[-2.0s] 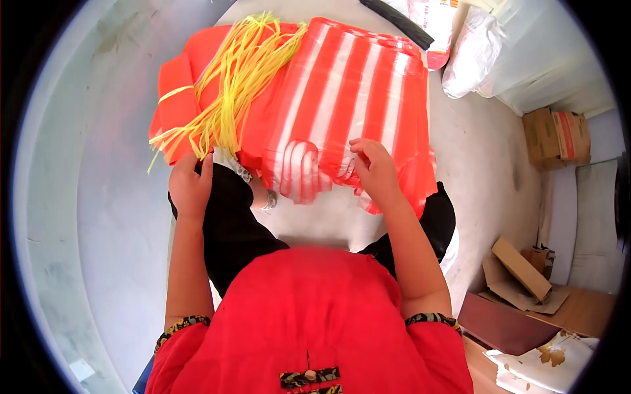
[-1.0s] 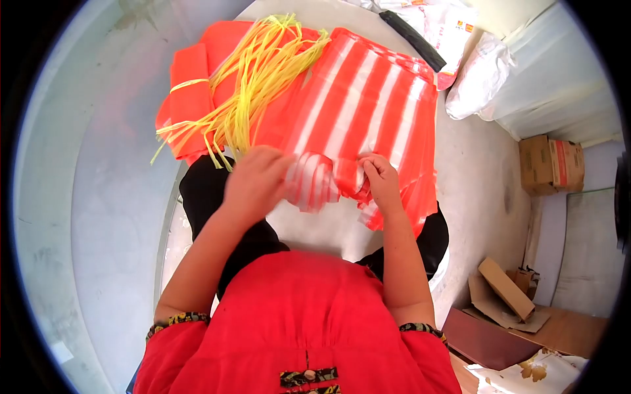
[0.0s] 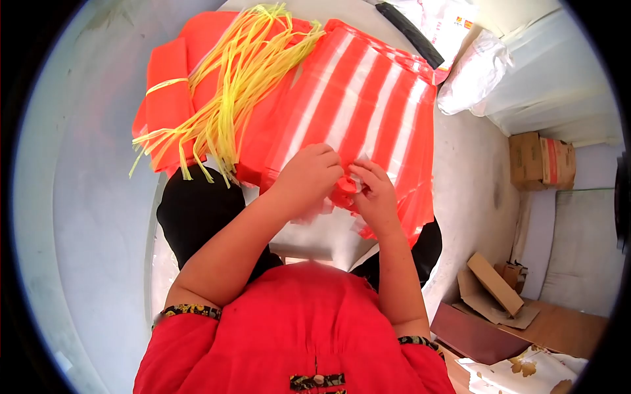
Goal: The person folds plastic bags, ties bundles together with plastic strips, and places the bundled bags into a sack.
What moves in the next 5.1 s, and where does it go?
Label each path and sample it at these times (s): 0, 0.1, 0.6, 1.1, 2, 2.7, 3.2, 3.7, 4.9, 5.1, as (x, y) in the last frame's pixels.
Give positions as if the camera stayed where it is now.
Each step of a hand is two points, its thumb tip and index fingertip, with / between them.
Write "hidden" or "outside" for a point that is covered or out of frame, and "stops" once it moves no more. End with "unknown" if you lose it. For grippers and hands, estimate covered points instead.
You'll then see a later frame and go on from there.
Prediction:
red and white striped plastic bag bundle: (357, 110) (356, 108) (348, 103) (343, 108) (338, 110) (355, 101) (359, 109) (356, 109) (369, 116) (370, 117)
left hand: (334, 185)/(339, 174) (337, 182)/(340, 173) (271, 108)/(284, 102) (285, 149)/(274, 117) (275, 135)/(287, 140) (324, 158)/(331, 150) (327, 167)/(337, 165) (330, 173)/(334, 167) (335, 164)/(342, 161) (333, 165)/(343, 161)
right hand: (355, 189)/(351, 167) (353, 182)/(350, 163) (372, 162)/(361, 167) (354, 173)/(344, 168) (301, 188)/(301, 178) (351, 167)/(356, 153) (351, 197)/(353, 181) (360, 175)/(357, 172) (426, 192)/(425, 179) (406, 191)/(421, 174)

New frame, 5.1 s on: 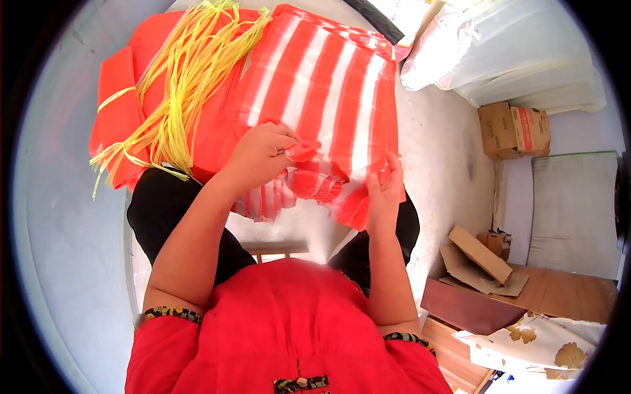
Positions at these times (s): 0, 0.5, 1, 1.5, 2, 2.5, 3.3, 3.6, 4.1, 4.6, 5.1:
red and white striped plastic bag bundle: (321, 98) (316, 101) (308, 90) (308, 90) (315, 86) (321, 87) (317, 87) (310, 105) stops
left hand: (288, 155)/(298, 150) (281, 171)/(296, 165) (281, 176)/(296, 171) (283, 170)/(302, 160) (295, 149)/(293, 144) (285, 152)/(298, 136) (261, 140)/(273, 127) (259, 159)/(259, 147) (247, 140)/(243, 130) (247, 132)/(235, 129) (239, 158)/(244, 139)
right hand: (371, 172)/(385, 153) (364, 208)/(373, 180) (332, 140)/(323, 129) (309, 151)/(310, 128) (306, 183)/(299, 174) (307, 171)/(308, 148) (327, 159)/(317, 139) (332, 173)/(326, 165) (324, 131)/(322, 128) (360, 162)/(359, 148) (354, 171)/(354, 151)

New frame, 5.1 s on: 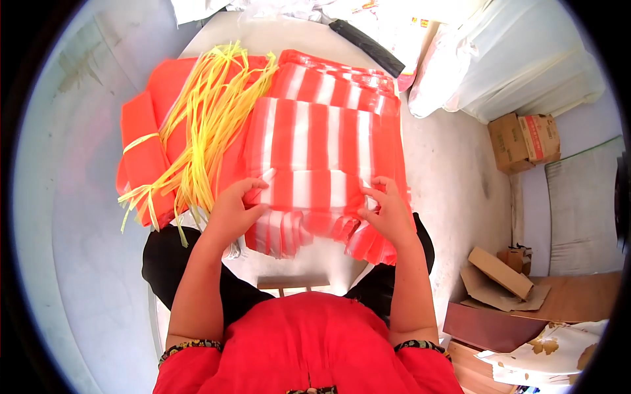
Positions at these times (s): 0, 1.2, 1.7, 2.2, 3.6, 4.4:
red and white striped plastic bag bundle: (317, 156) (332, 188) (330, 187) (335, 182) (329, 171) (334, 196)
left hand: (259, 204)/(263, 187) (273, 175)/(270, 176) (270, 170)/(263, 169) (307, 209)/(316, 183) (300, 180)/(316, 157) (301, 196)/(304, 176)
right hand: (364, 209)/(363, 190) (396, 196)/(392, 194) (392, 184)/(394, 177) (341, 218)/(345, 191) (337, 187)/(331, 161) (354, 219)/(354, 207)

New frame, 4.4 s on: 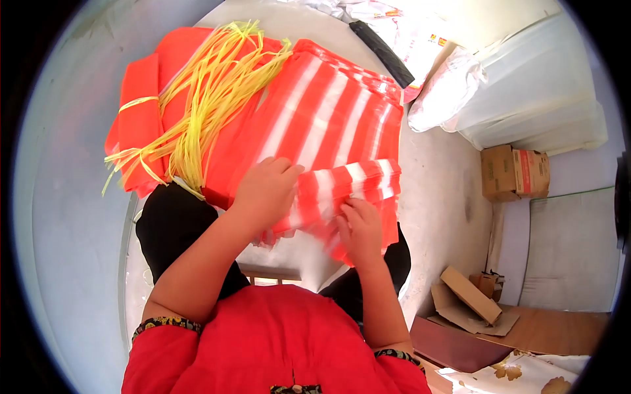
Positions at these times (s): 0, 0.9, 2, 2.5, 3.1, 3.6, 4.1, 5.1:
red and white striped plastic bag bundle: (325, 192) (326, 186) (326, 189) (319, 157) (321, 156) (325, 156) (325, 171) (313, 170)
yellow plastic tie strip: hidden hidden hidden hidden hidden hidden (272, 117) (329, 186)
left hand: (293, 186)/(299, 167) (301, 195)/(318, 178) (297, 196)/(317, 184) (303, 225)/(302, 207) (241, 154)/(226, 132) (219, 158)/(202, 141) (283, 179)/(296, 194) (290, 178)/(292, 149)
right hand: (341, 219)/(343, 207) (323, 211)/(327, 195) (372, 200)/(385, 180) (322, 168)/(348, 141) (313, 172)/(349, 137) (319, 170)/(353, 139) (328, 166)/(329, 153) (346, 203)/(348, 187)

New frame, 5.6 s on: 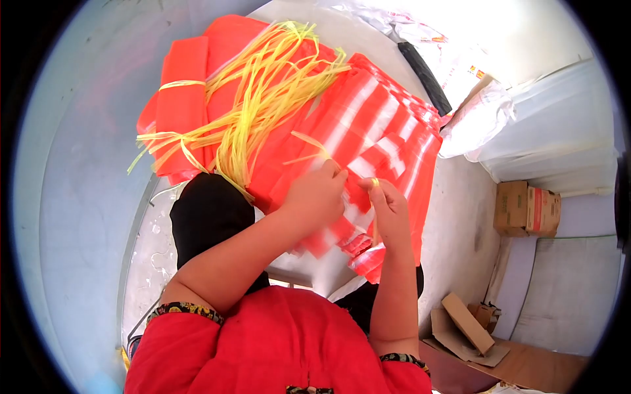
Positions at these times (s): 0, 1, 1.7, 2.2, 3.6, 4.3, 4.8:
red and white striped plastic bag bundle: (355, 187) (355, 191) (352, 193) stops
yellow plastic tie strip: (330, 160) (343, 159) (360, 176) (360, 190) (354, 190) (358, 188) (374, 200)
left hand: (336, 198)/(342, 174) (356, 198)/(362, 191) (351, 182)/(348, 178) (353, 187)/(352, 184) (343, 183)/(330, 176) (354, 194)/(354, 189) (353, 192)/(366, 176)
right hand: (375, 187)/(361, 186) (342, 187)/(345, 172) (356, 188)/(357, 183) (365, 194)/(360, 185) (375, 204)/(371, 206) (348, 188)/(350, 188) (358, 188)/(351, 188)

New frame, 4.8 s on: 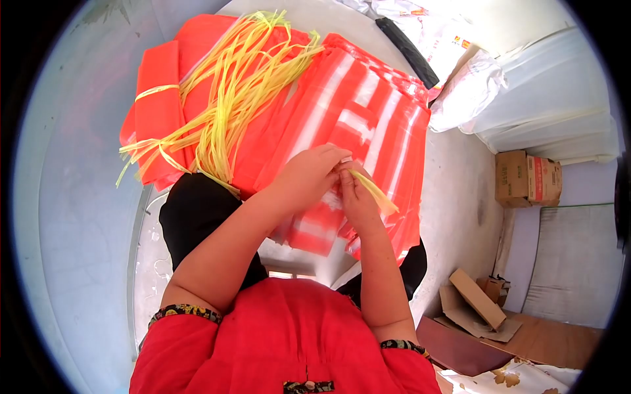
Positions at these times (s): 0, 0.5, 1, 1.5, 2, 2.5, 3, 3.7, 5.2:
red and white striped plastic bag bundle: (334, 179) (333, 181) (331, 182) (331, 182) (332, 182) (335, 183) (332, 190) (364, 188) (419, 237)
yellow plastic tie strip: (361, 180) (345, 162) (340, 163) (336, 171) (337, 172) (338, 175) (336, 179) hidden (425, 231)
left hand: (337, 174)/(348, 156) (335, 166)/(332, 167) (332, 171)/(329, 169) (329, 166)/(326, 166) (318, 159)/(316, 154) (325, 180)/(320, 177) (331, 181)/(337, 173) (334, 208)/(330, 186) (360, 290)/(366, 277)
right hand: (343, 169)/(335, 171) (336, 175)/(340, 169) (341, 172)/(341, 161) (338, 178)/(337, 170) (347, 189)/(347, 186) (346, 191)/(370, 163) (350, 191)/(366, 169) (353, 184)/(365, 157) (407, 267)/(423, 239)

